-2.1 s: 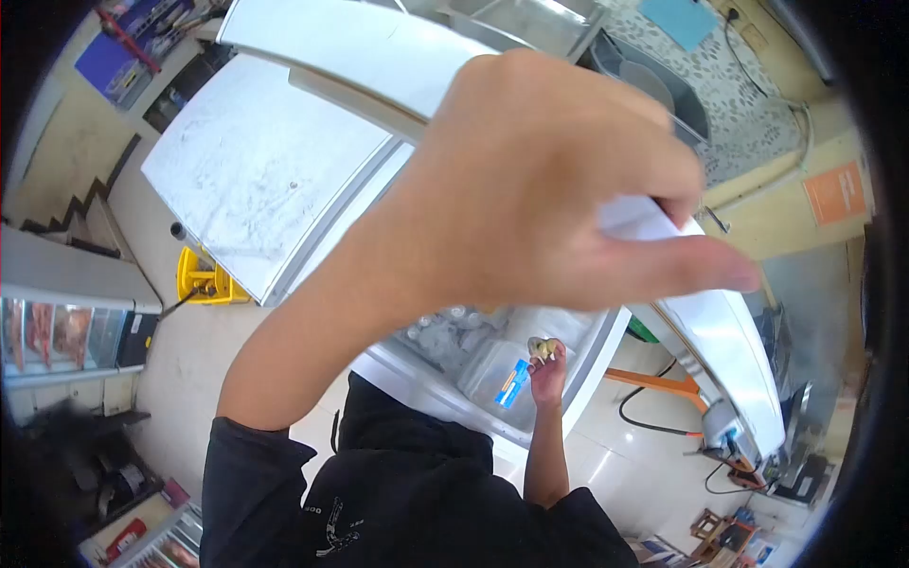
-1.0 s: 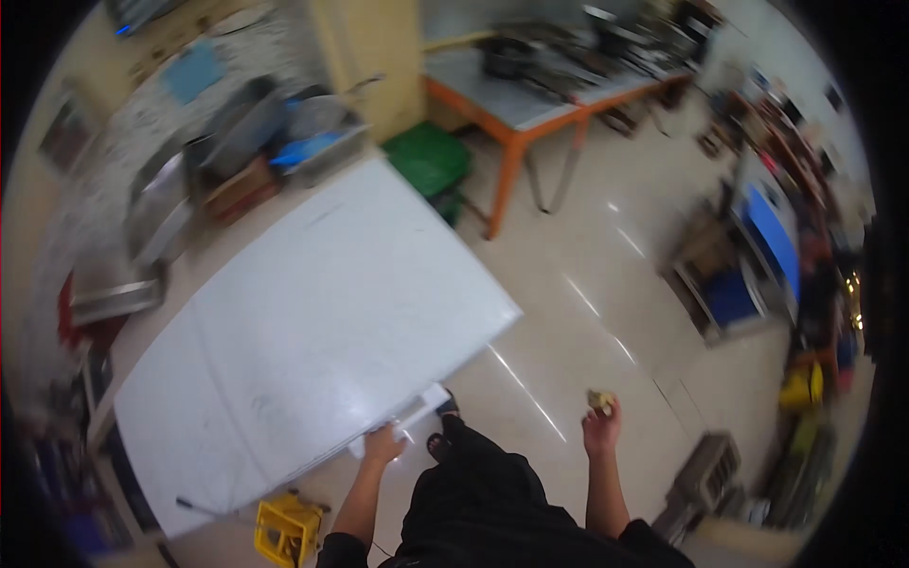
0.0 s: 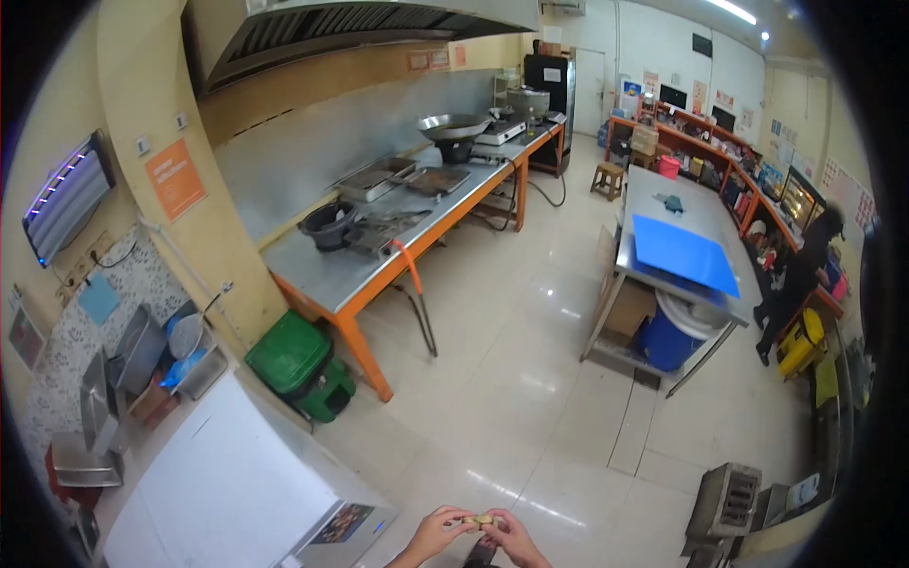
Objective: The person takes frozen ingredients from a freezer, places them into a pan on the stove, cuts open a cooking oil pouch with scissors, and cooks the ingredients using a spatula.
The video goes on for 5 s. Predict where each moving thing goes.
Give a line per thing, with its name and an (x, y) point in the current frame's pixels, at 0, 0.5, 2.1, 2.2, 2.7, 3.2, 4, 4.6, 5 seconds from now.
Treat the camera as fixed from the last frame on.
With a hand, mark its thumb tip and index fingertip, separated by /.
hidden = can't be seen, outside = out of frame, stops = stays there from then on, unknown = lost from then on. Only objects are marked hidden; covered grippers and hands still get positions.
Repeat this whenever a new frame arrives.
small bundle of frozen food: (483, 521) (534, 405) hidden hidden (572, 166) (579, 147) (547, 177) (547, 169) (567, 170)
left hand: (469, 526)/(471, 513) (532, 405)/(532, 402) unknown
right hand: (484, 528)/(484, 515) (529, 407)/(530, 405) unknown

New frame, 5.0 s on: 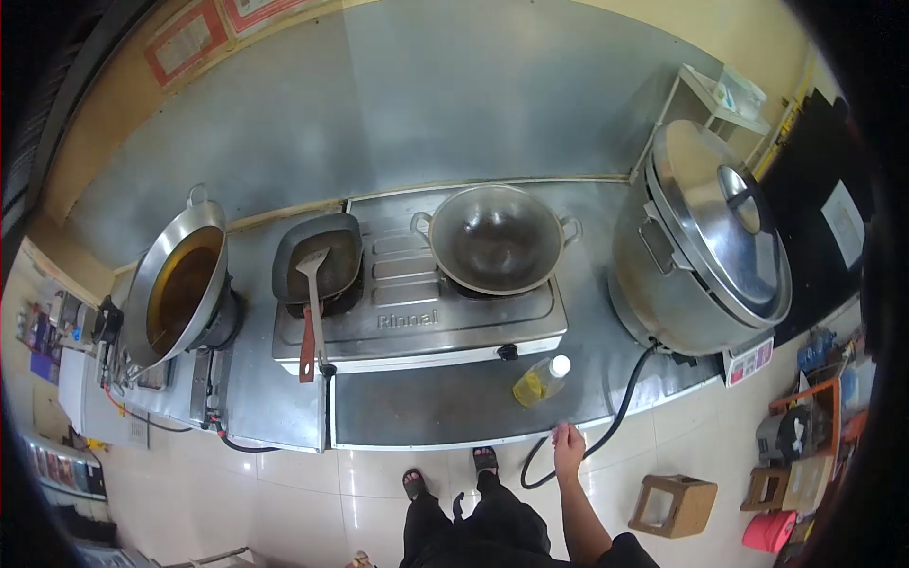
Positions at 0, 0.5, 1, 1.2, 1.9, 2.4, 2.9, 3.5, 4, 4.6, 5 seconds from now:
small bundle of frozen food: (361, 559) (373, 564) (359, 522) (357, 512) (356, 515) (357, 517) (361, 519) (363, 520) (360, 512) (540, 450) (560, 429)
clear oil bottle: (538, 382) (538, 382) (535, 387) (534, 390) (532, 397) (538, 395) (534, 395) (533, 394) (529, 395) (522, 405) (532, 401)
white bottle cap with blue inside: (560, 365) (560, 365) (560, 361) (561, 371) (556, 377) (561, 378) (554, 384) (553, 384) (550, 384) (538, 396) (541, 396)
left hand: (344, 558)/(352, 553) (365, 567)/(367, 565) (360, 529)/(354, 526) (356, 521)/(351, 516) (356, 523)/(351, 519) (356, 522)/(351, 517) (359, 527)/(354, 522) (360, 529)/(356, 524) (357, 520)/(353, 514) (524, 448)/(528, 437) (550, 429)/(556, 416)
right hand: (563, 425)/(554, 432) (530, 406)/(565, 373) (553, 369)/(562, 351) (555, 377)/(567, 359) (560, 383)/(561, 363) (560, 385)/(561, 363) (554, 395)/(550, 373) (549, 390)/(550, 373) (550, 392)/(545, 374) (533, 396)/(546, 383) (534, 396)/(548, 382)

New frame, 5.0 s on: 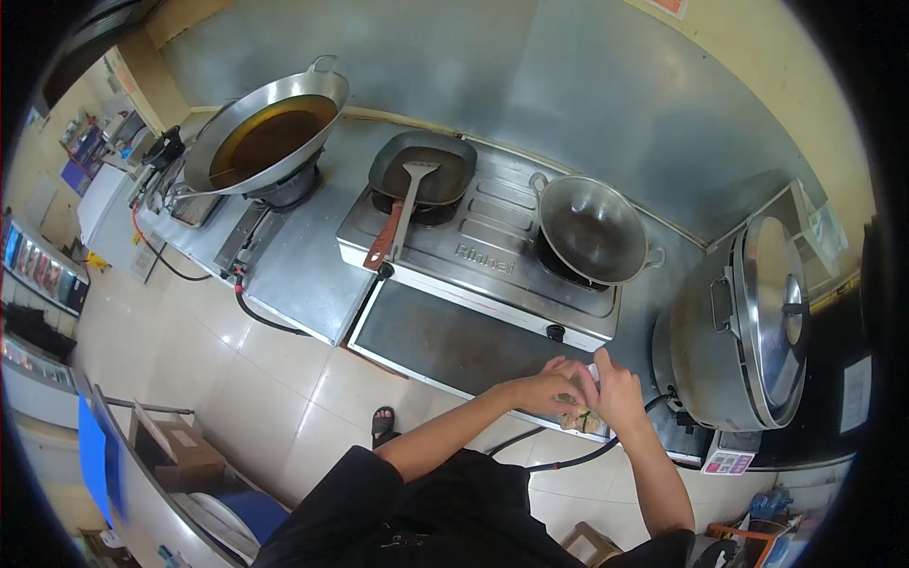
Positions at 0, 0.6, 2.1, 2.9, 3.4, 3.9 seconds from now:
small bundle of frozen food: (579, 419) (587, 421) (586, 420) (593, 415) (606, 400) (359, 410)
clear oil bottle: (571, 381) (579, 379) (582, 384) (585, 381) (614, 360) (648, 337)
white bottle cap with blue inside: (595, 372) (600, 376) (600, 379) (593, 394) stops
left hand: (571, 414)/(581, 405) (580, 416)/(587, 410) (581, 416)/(589, 409) (583, 408)/(593, 401) (589, 392)/(597, 382) (353, 417)/(354, 412)
right hand: (583, 373)/(600, 366) (595, 385)/(607, 374) (609, 394)/(603, 379) (575, 406)/(597, 392) (573, 400)/(603, 384) (640, 389)/(668, 362)

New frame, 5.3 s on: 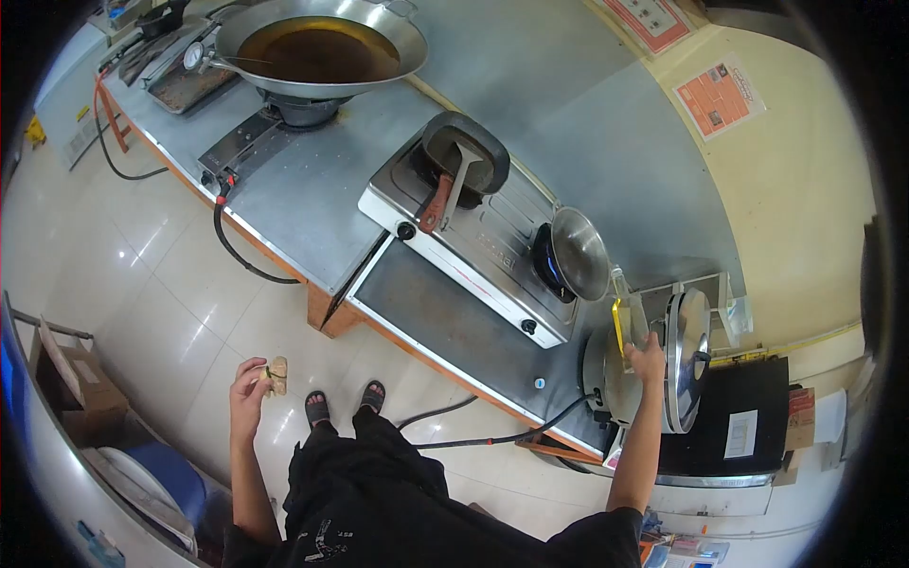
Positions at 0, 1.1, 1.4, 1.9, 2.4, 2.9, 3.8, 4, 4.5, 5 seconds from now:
small bundle of frozen food: (276, 375) (270, 381) (269, 382) (266, 387) (259, 395) (261, 397) (243, 406) (244, 408) stops
clear oil bottle: (629, 318) (637, 314) (642, 311) (648, 296) (677, 264) (707, 242) (671, 266) (663, 262) (651, 270) (641, 268)
left hand: (268, 383)/(271, 374) (262, 388)/(266, 380) (263, 387)/(267, 379) (260, 395)/(262, 386) (254, 403)/(256, 395) (257, 404)/(258, 396) (239, 414)/(239, 406) (239, 417)/(239, 408) stops
right hand: (631, 348)/(648, 337) (639, 346)/(660, 328) (643, 346)/(665, 326) (667, 332)/(675, 294) (716, 284)/(703, 252) (751, 259)/(734, 226) (706, 288)/(699, 254) (697, 291)/(692, 256) (685, 286)/(677, 255) (674, 286)/(667, 256)

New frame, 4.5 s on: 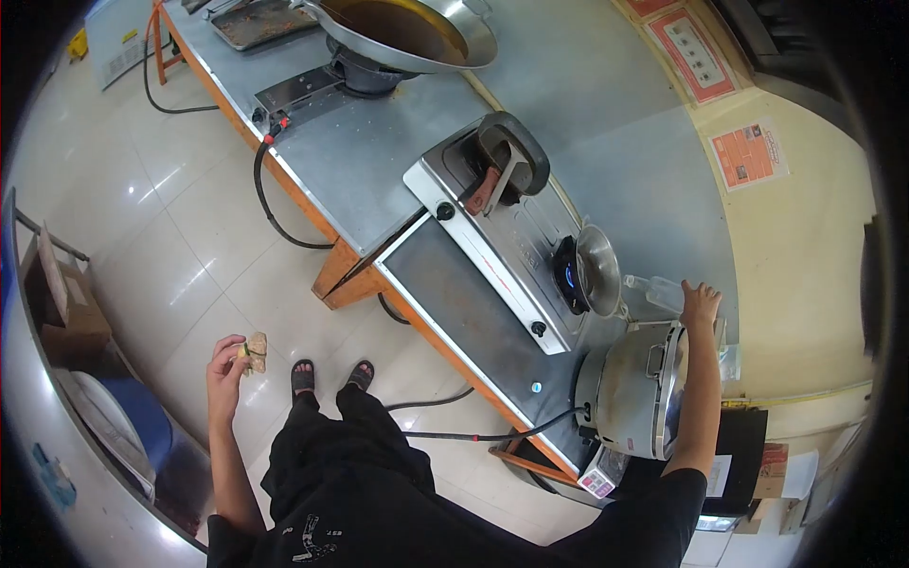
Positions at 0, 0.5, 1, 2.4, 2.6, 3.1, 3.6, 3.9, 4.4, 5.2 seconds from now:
small bundle of frozen food: (254, 352) (252, 355) (250, 359) (255, 352) (256, 351) (257, 354) (251, 354) (251, 358) (258, 368) (303, 351)
clear oil bottle: (663, 294) (655, 291) (654, 293) (643, 306) (641, 308) (641, 313) (627, 324) (587, 328) (514, 320) (515, 316)
left hand: (246, 359)/(250, 351) (245, 364)/(247, 355) (243, 367)/(246, 358) (246, 361)/(249, 351) (248, 359)/(252, 349) (248, 364)/(251, 354) (243, 363)/(247, 354) (244, 365)/(246, 357) (249, 377)/(250, 367) (294, 356)/(295, 348)
right hand: (692, 314)/(689, 285) (682, 312)/(680, 284) (680, 317)/(680, 288) (655, 335)/(669, 308) (651, 336)/(668, 309) (646, 340)/(665, 322) (615, 341)/(613, 340) (565, 348)/(572, 341) (483, 323)/(510, 323) (521, 385)/(531, 379)

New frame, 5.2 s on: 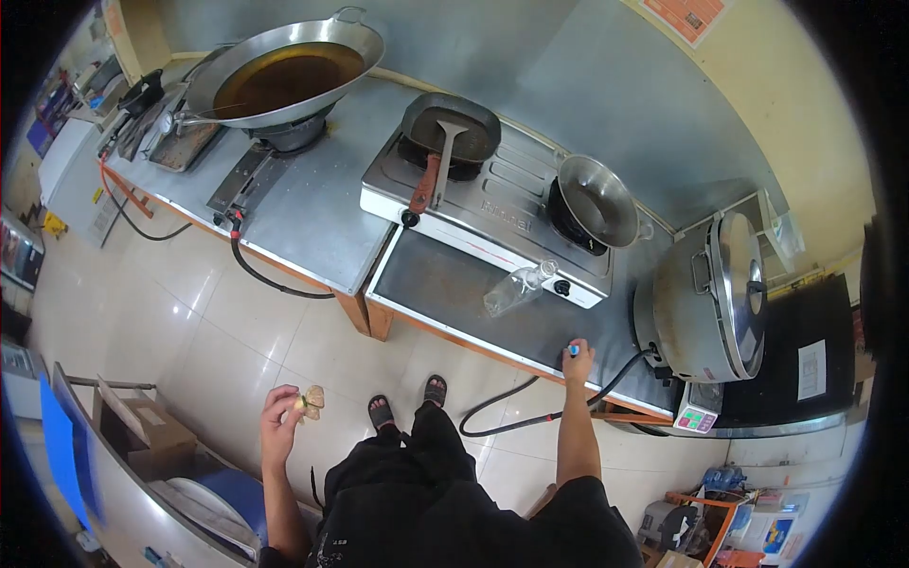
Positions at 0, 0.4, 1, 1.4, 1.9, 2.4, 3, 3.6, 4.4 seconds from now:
small bundle of frozen food: (310, 403) (313, 406) (364, 404) (396, 403) (391, 409) (447, 391) (500, 389) (524, 229) (430, 115)
white bottle cap with blue inside: (574, 349) (529, 333) (515, 329) stops
gray slotted spatula: (445, 158) (445, 158) (445, 158) (445, 158) (445, 158) (445, 158) (446, 143) (432, 143) (430, 135)
left hand: (303, 410)/(302, 403) (306, 412)/(304, 406) (350, 409)/(351, 401) (389, 395)/(408, 387) (380, 409)/(388, 405) (418, 308)/(412, 283) (448, 185)/(440, 150) (422, 157)/(426, 163) (423, 147)/(430, 157)
right hand: (568, 352)/(576, 342) (524, 336)/(532, 325) (473, 378)/(477, 368) (434, 424)/(439, 395) (394, 429)/(397, 391) (455, 400)/(460, 381) (509, 397)/(511, 387) (530, 246)/(541, 232) (444, 116)/(450, 106)

